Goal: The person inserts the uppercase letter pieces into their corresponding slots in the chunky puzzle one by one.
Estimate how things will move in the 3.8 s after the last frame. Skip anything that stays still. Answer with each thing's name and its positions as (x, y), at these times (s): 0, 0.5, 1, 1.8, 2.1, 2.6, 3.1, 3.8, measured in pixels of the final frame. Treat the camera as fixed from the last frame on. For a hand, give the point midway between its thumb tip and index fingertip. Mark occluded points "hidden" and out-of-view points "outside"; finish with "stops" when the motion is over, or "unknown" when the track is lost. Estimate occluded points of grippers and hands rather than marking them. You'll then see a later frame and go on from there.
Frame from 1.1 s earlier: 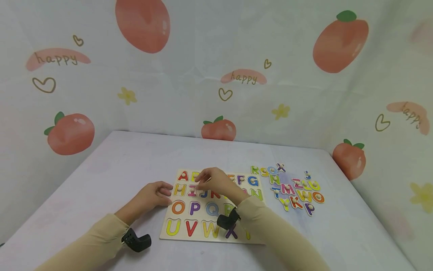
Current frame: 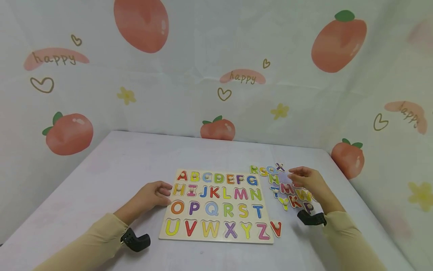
blue letter J piece: (306, 174) (306, 174) (306, 174) (307, 173) (308, 172) (288, 164) (256, 166) (212, 185)

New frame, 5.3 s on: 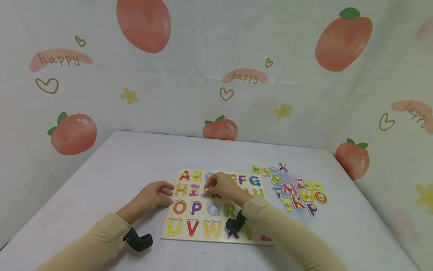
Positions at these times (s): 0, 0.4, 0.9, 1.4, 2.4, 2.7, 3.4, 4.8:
red letter K piece: (298, 202) (298, 202) (298, 202) (298, 202) (298, 202) (298, 202) (296, 202) (257, 183)
right hand: (203, 193) (203, 193) (202, 193) (209, 184) (285, 175) (293, 188) (294, 201) (253, 184)

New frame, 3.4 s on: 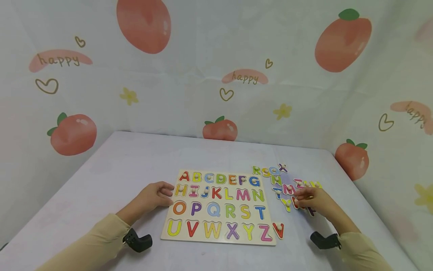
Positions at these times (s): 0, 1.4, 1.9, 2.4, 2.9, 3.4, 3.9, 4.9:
red letter K piece: (296, 202) (257, 183) (227, 184) (216, 192) stops
right hand: (294, 202) (253, 184) (224, 185) (211, 191) (210, 194) (211, 192) (233, 175) (305, 173)

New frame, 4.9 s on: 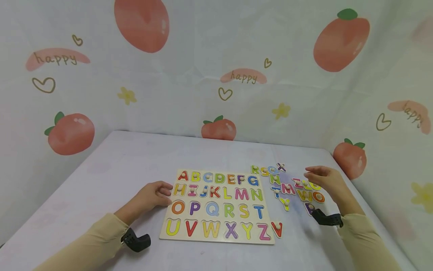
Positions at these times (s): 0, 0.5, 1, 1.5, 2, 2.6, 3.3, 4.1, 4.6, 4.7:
yellow letter L piece: (306, 184) (306, 184) (305, 185) (306, 184) (306, 177) (263, 174) (228, 189) (225, 194) stops
right hand: (304, 172) (311, 181) (306, 186) (306, 187) (305, 181) (261, 175) (226, 191) (223, 194) stops

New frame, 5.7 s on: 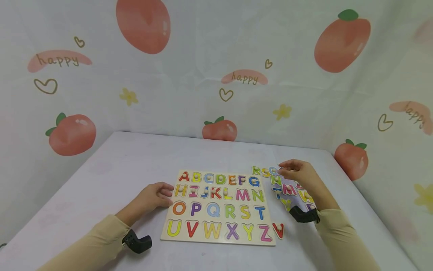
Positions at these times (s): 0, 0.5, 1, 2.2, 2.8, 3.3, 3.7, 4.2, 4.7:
pink letter M piece: (288, 190) (288, 190) (287, 189) (250, 186) (241, 194) stops
right hand: (277, 169) (289, 185) (287, 191) (249, 187) (240, 194) (240, 196) (239, 195) (255, 183) (272, 168)

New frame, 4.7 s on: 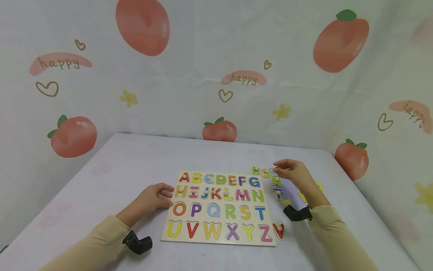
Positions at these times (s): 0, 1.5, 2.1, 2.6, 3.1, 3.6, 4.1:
green letter N piece: (276, 181) (270, 175) (260, 188) (257, 196) stops
right hand: (272, 168) (270, 178) (259, 189) (256, 196) (256, 198) (256, 197) (259, 193)

